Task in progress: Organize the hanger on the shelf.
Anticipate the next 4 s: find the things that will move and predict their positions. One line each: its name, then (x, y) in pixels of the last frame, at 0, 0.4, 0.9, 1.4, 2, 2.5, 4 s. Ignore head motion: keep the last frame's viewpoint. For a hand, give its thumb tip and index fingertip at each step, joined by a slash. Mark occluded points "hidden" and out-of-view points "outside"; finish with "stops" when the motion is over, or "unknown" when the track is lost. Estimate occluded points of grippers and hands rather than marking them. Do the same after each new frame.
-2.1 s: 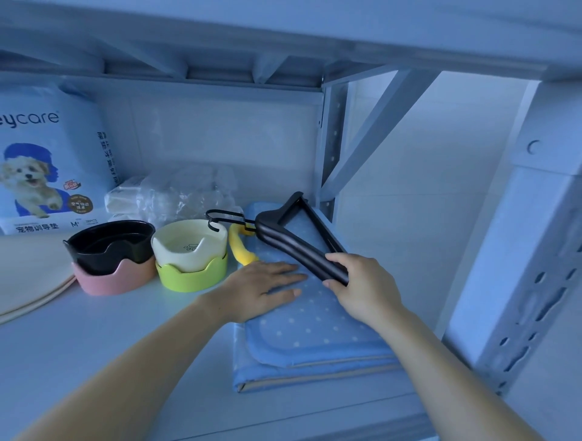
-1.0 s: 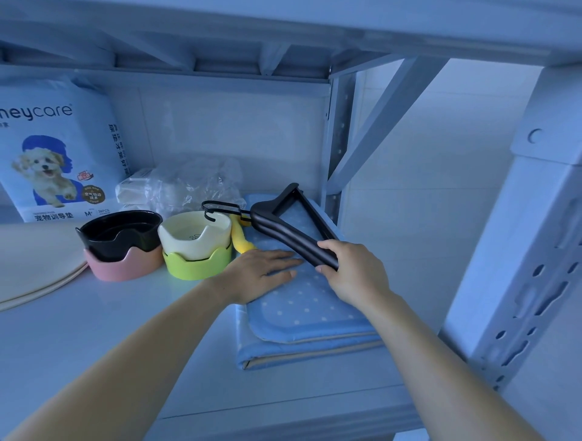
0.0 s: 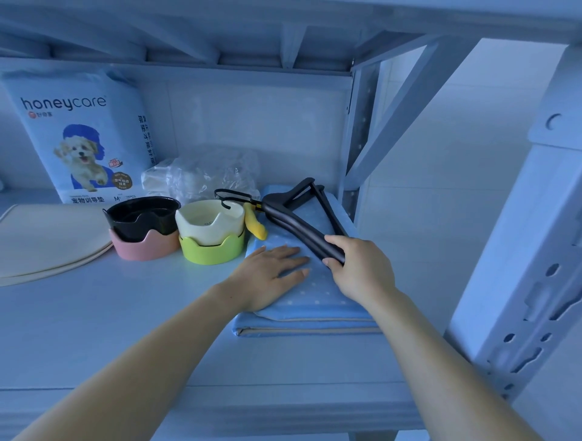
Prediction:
bunch of black clothes hangers: (300, 224) (301, 222) (301, 221) (300, 223) (308, 228) (312, 226) (318, 216)
left hand: (304, 270)/(312, 256) (304, 264)/(311, 253) (304, 259)/(310, 253) (296, 254)/(303, 253) (296, 253)/(304, 253) (284, 230)/(291, 215) (274, 204)/(279, 194)
right hand: (326, 251)/(326, 227) (328, 249)/(327, 225) (324, 246)/(325, 222) (323, 253)/(323, 227) (333, 258)/(346, 239) (340, 248)/(344, 238) (335, 223)/(348, 212)

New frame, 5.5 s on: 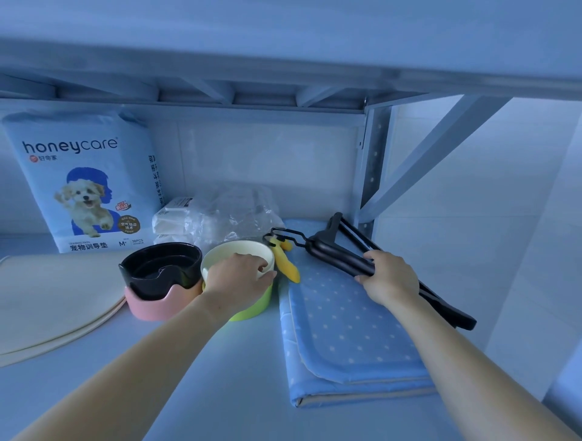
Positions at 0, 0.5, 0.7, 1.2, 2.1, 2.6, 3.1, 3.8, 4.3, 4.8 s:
bunch of black clothes hangers: (350, 257) (360, 252) (362, 248) (342, 244) (346, 248) (345, 249) (347, 251) (357, 265) (354, 263) (352, 262)
left hand: (272, 264)/(261, 272) (279, 223)/(277, 211) (279, 230)/(279, 214) (275, 237)/(272, 234) (327, 274)/(330, 256) (324, 274)/(328, 256) (322, 278)/(327, 260) (320, 286)/(326, 265) (329, 281)/(333, 260) (335, 267)/(345, 249)
right hand: (358, 271)/(366, 250) (367, 266)/(373, 260) (370, 264)/(375, 255) (347, 256)/(355, 255) (352, 265)/(361, 252) (355, 268)/(362, 254) (353, 269)/(363, 258) (369, 284)/(376, 283) (366, 277)/(370, 274) (360, 275)/(365, 275)

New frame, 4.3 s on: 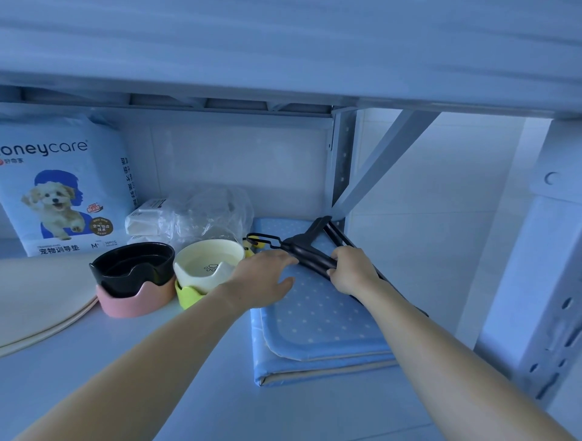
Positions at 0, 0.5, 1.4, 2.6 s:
left hand: (295, 273)/(299, 253) (301, 260)/(311, 243) (315, 260)/(320, 245) (319, 253)/(316, 236)
right hand: (331, 268)/(335, 266) (325, 267)/(331, 267) (345, 279)/(344, 271) (340, 267)/(340, 254)

